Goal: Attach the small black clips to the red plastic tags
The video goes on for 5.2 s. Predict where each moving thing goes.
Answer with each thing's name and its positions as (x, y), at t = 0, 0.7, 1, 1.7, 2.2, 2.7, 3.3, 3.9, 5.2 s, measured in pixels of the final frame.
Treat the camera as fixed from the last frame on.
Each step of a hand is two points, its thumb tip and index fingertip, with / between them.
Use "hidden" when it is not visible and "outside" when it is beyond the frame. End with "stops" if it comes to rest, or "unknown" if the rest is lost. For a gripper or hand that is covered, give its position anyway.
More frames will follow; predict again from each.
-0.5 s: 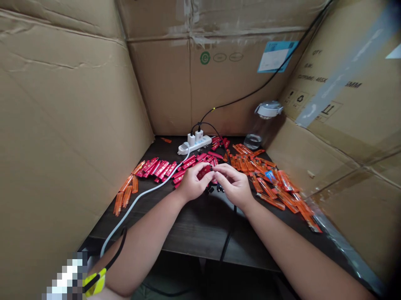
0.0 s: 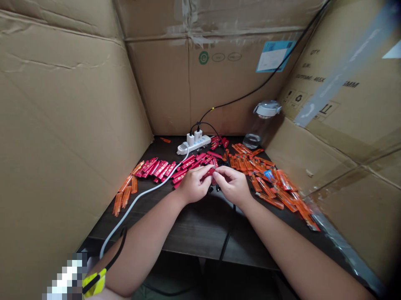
red plastic tag: (209, 172) (199, 175) (197, 171) (195, 170) hidden hidden hidden hidden hidden
left hand: (211, 176)/(215, 168) (199, 161)/(202, 167) (195, 162)/(202, 167) (195, 155)/(198, 165) (197, 158)/(196, 166) (209, 167)/(209, 166) (208, 167)/(207, 169) (210, 168)/(209, 171) (212, 173)/(210, 177)
right hand: (214, 174)/(212, 177) (210, 181)/(207, 181) (210, 183)/(205, 179) (217, 185)/(217, 184) (221, 186)/(220, 185) (223, 170)/(223, 167) (222, 182)/(222, 185) (220, 185)/(223, 186) (218, 167)/(218, 174)

